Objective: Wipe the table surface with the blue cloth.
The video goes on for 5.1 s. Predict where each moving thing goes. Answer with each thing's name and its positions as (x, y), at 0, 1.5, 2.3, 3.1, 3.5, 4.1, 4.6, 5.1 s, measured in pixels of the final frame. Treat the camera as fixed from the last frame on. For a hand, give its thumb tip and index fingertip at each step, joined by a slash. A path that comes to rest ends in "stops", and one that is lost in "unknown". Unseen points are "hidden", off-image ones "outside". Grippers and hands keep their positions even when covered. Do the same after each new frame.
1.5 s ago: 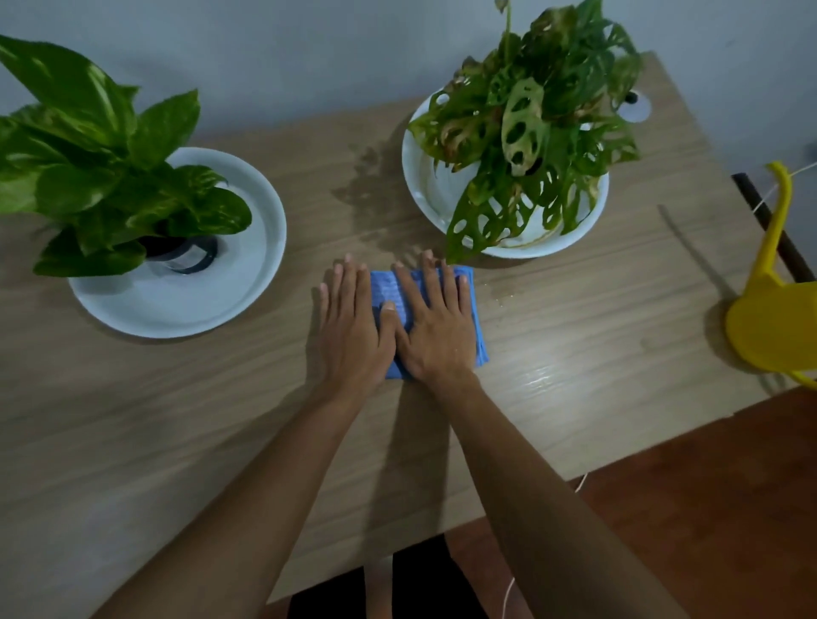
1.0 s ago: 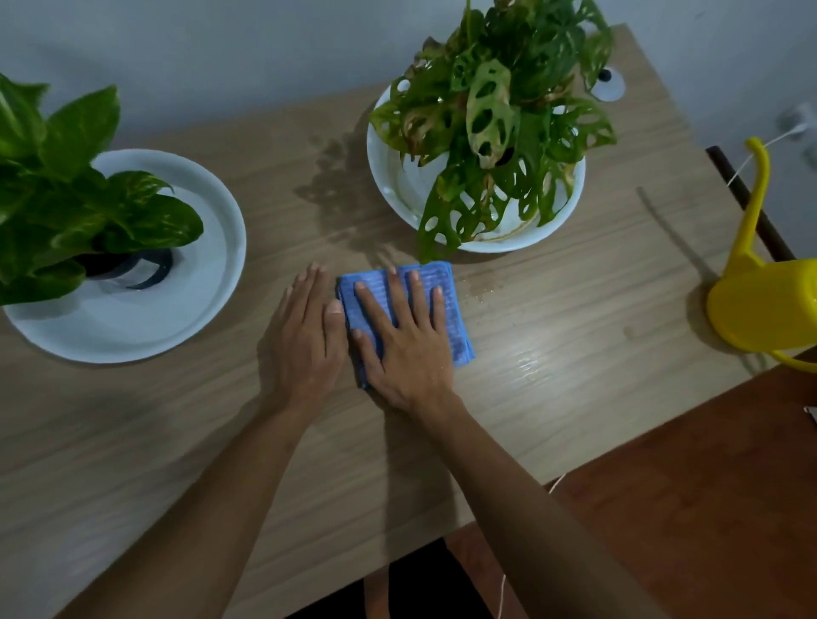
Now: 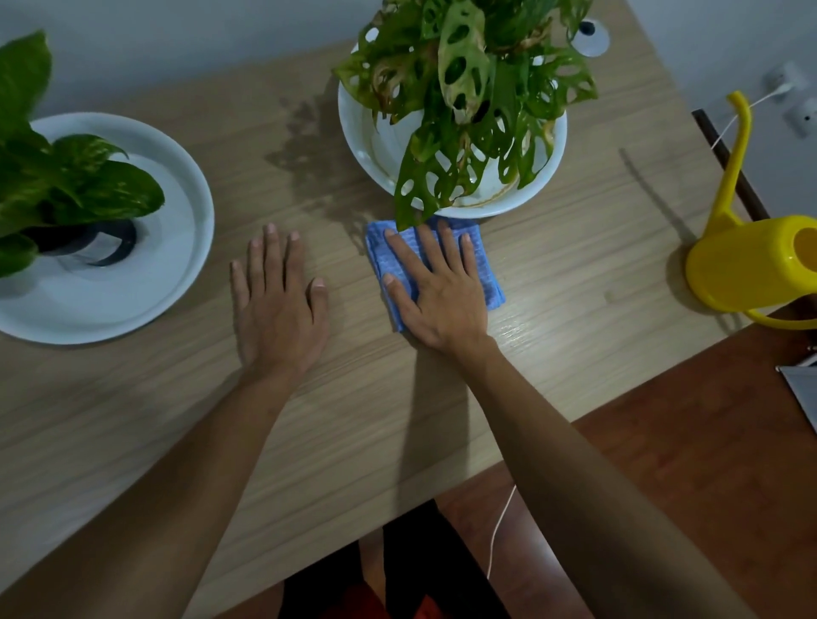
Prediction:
folded blue cloth: (434, 272) (532, 249) (600, 174) (610, 287) (566, 317) (615, 188) (657, 173) (661, 199)
left hand: (312, 280)/(286, 236) (409, 258)/(368, 217) (408, 257)/(366, 216) (406, 259)/(368, 218) (406, 263)/(368, 221) (408, 261)/(365, 220) (409, 261)/(366, 223) (414, 260)/(368, 223)
right hand: (393, 273)/(400, 228) (494, 246)/(506, 207) (561, 161)/(578, 133) (572, 275)/(592, 243) (516, 305)/(544, 271) (580, 169)/(599, 146) (634, 148)/(657, 132) (638, 170)/(669, 158)

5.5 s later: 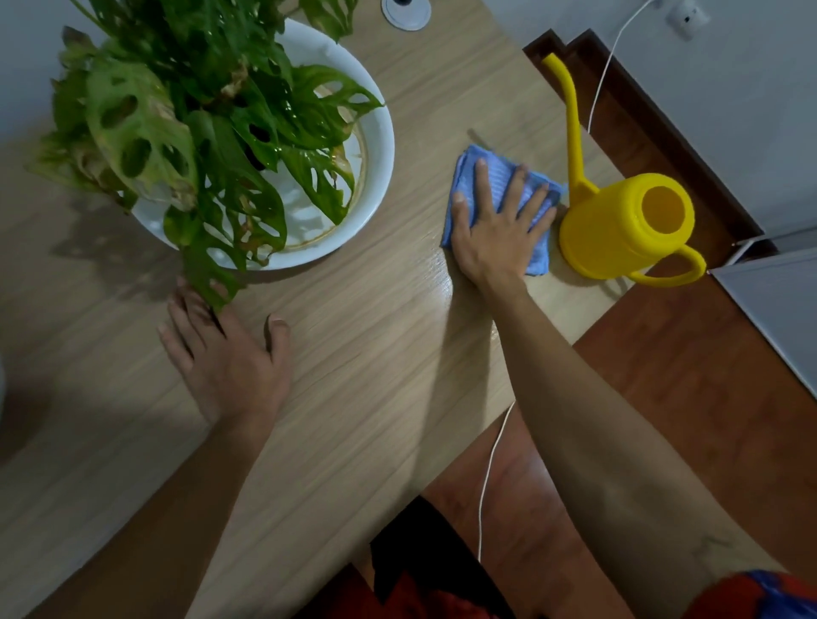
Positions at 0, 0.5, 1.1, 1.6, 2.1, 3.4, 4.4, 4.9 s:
folded blue cloth: (502, 212) (453, 313) (492, 271) (478, 343) (455, 244) (457, 171) (514, 317) (373, 446)
left hand: (264, 320)/(201, 292) (262, 322)/(198, 292) (264, 322)/(200, 292) (262, 323)/(199, 291) (264, 322)/(200, 292) (268, 319)/(201, 286) (267, 324)/(203, 287) (157, 507)/(109, 473)
right hand: (461, 199)/(487, 165) (410, 312)/(428, 270) (449, 262)/(472, 225) (436, 346)/(450, 300) (410, 242)/(430, 200) (414, 169)/(431, 130) (471, 323)/(484, 278) (324, 466)/(329, 408)

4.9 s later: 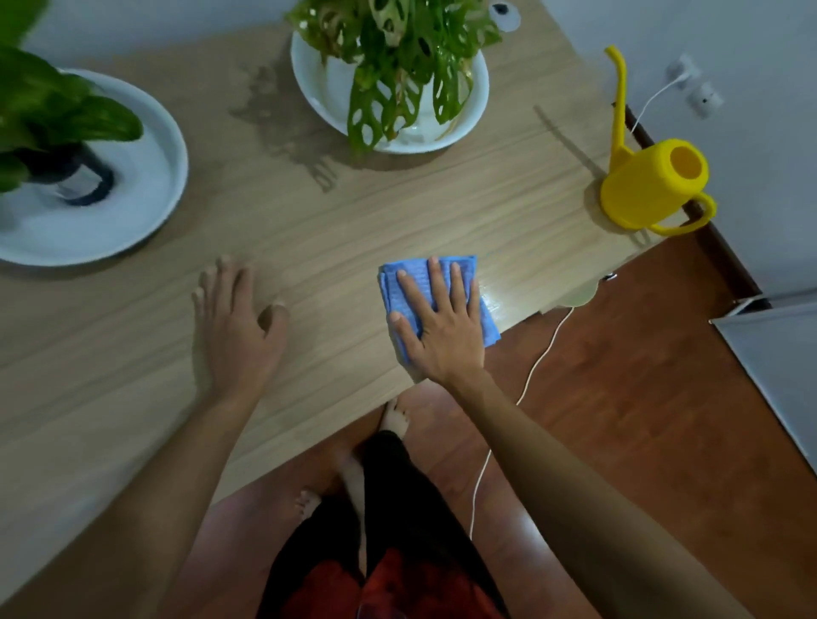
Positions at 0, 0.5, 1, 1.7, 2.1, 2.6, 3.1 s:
folded blue cloth: (438, 308) (252, 398) (405, 334) (477, 195) (287, 298) (216, 340) (108, 406)
left hand: (271, 304)/(240, 271) (119, 418)/(73, 387) (152, 392)/(92, 371) (228, 316)/(162, 295) (168, 322)/(130, 307) (237, 312)/(201, 289) (168, 377)/(121, 346)
right hand: (397, 315)/(408, 272) (204, 424)/(208, 368) (364, 341)/(377, 297) (442, 196)/(454, 164) (245, 324)/(242, 274) (312, 272)/(313, 244) (300, 281)/(311, 250)

